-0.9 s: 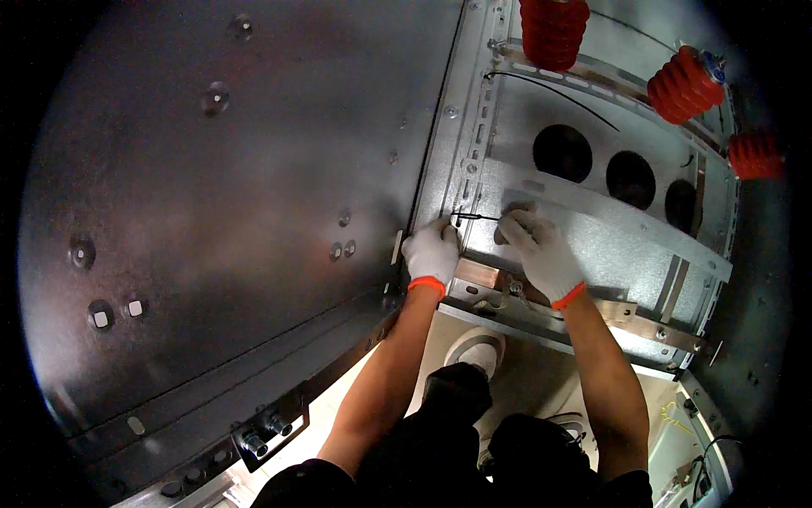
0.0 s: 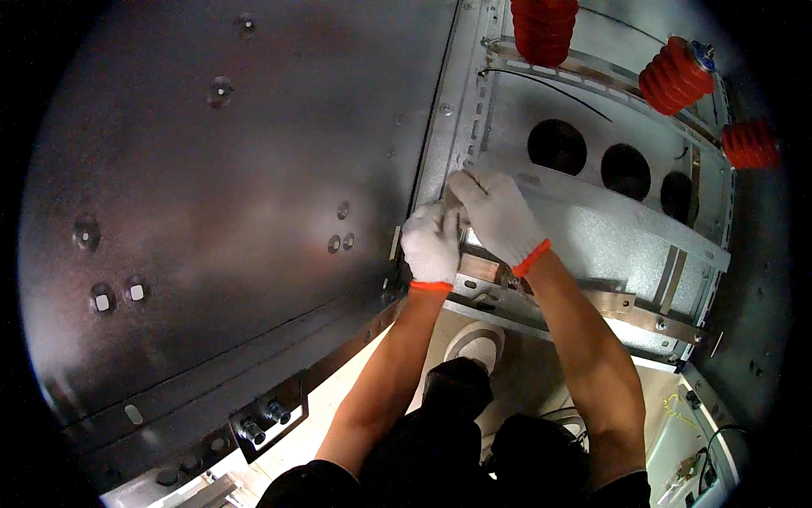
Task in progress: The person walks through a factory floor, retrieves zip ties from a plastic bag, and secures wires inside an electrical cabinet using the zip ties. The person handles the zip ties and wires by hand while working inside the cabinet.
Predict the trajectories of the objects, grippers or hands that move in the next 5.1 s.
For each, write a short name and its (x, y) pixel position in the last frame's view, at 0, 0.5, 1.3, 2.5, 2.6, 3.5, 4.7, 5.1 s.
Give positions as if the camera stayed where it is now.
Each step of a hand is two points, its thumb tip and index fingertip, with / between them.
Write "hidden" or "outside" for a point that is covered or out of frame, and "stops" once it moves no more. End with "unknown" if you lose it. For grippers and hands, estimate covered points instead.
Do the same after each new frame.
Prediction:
black zip tie: (480, 212) (485, 212) (453, 203) (481, 230) (483, 234) (484, 239) (486, 223) (482, 221)
left hand: (453, 209)/(447, 206) (451, 213)/(445, 206) (445, 210)/(436, 208) (452, 212)/(446, 202) (454, 213)/(447, 205) (477, 89)/(469, 94) (447, 189)/(440, 196) (458, 217)/(449, 203)
right hand: (453, 198)/(451, 196) (527, 197)/(517, 218) (488, 196)/(482, 200) (525, 243)/(516, 261) (528, 245)/(520, 266) (521, 284)/(517, 274) (531, 249)/(532, 243) (522, 251)/(526, 234)

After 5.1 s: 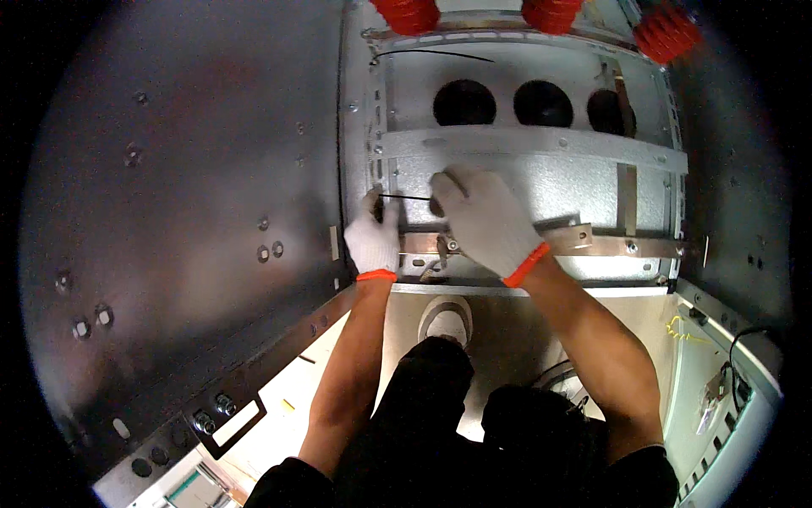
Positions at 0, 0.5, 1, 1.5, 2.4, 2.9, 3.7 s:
black zip tie: (407, 197) (438, 188) stops
bunch of black zip ties: hidden (606, 336) (606, 336) (618, 336) (622, 336) (615, 331) (664, 397)
left hand: (387, 202)/(377, 191) (390, 202)/(367, 187) (565, 287)/(575, 284) (560, 288)/(570, 284) (557, 287)/(565, 281) (559, 286)/(565, 282) (594, 386)/(579, 377)
right hand: (439, 211)/(440, 193) (575, 240)/(573, 240) (600, 364)/(611, 355) (610, 368)/(611, 368) (600, 374)/(619, 360) (595, 362)/(609, 364) (631, 400)/(640, 388)

